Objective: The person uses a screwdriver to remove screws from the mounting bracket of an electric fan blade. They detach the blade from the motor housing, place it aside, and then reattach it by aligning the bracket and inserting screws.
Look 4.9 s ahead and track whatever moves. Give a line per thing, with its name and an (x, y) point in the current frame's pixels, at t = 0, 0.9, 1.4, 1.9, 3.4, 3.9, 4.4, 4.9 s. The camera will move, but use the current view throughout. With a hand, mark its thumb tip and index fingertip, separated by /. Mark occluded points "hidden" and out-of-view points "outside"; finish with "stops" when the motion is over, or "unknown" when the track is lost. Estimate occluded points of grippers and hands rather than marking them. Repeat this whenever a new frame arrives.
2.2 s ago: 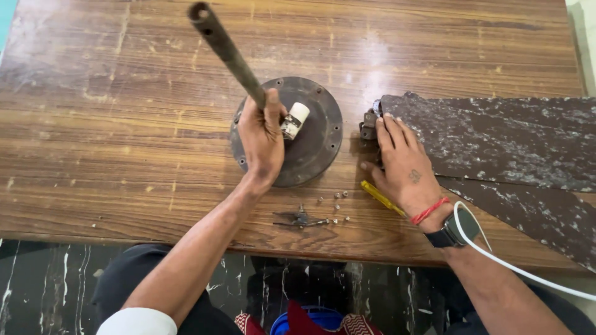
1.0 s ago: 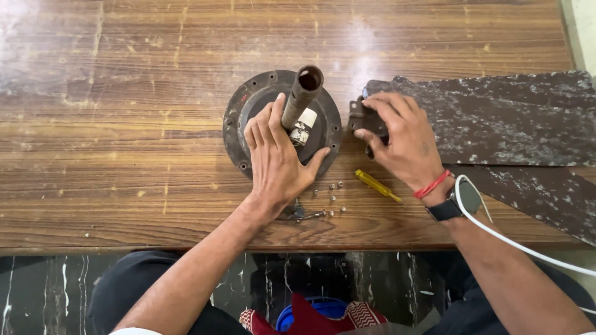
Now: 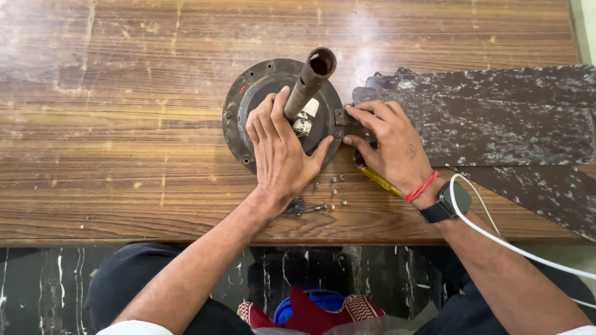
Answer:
small metal screw: (342, 177) (342, 177) (342, 177) (342, 177) (342, 177) (341, 179) (350, 123) (340, 114)
right hand: (347, 141)/(346, 108) (348, 143)/(346, 111) (348, 143)/(346, 111) (347, 144)/(346, 113) (348, 181)/(345, 170) (348, 187)/(341, 177) (355, 129)/(351, 120) (346, 120)/(343, 109)

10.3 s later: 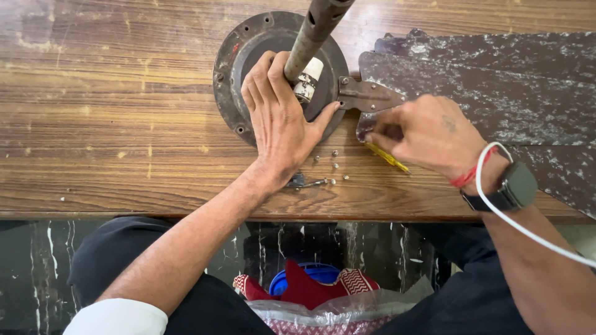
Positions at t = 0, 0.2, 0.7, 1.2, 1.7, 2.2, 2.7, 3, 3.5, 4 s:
yellow screwdriver: (386, 156) (386, 156) (374, 159) (376, 92) (380, 60) (377, 60) (369, 65) (369, 71) stops
right hand: (374, 136)/(381, 132) (386, 153)/(389, 145) (386, 167)/(379, 152) (373, 104)/(376, 62) (376, 67)/(405, 39) (371, 65)/(398, 39) (374, 66)/(388, 46) (369, 69)/(385, 50) (372, 72)/(381, 60) (371, 71)/(379, 60)

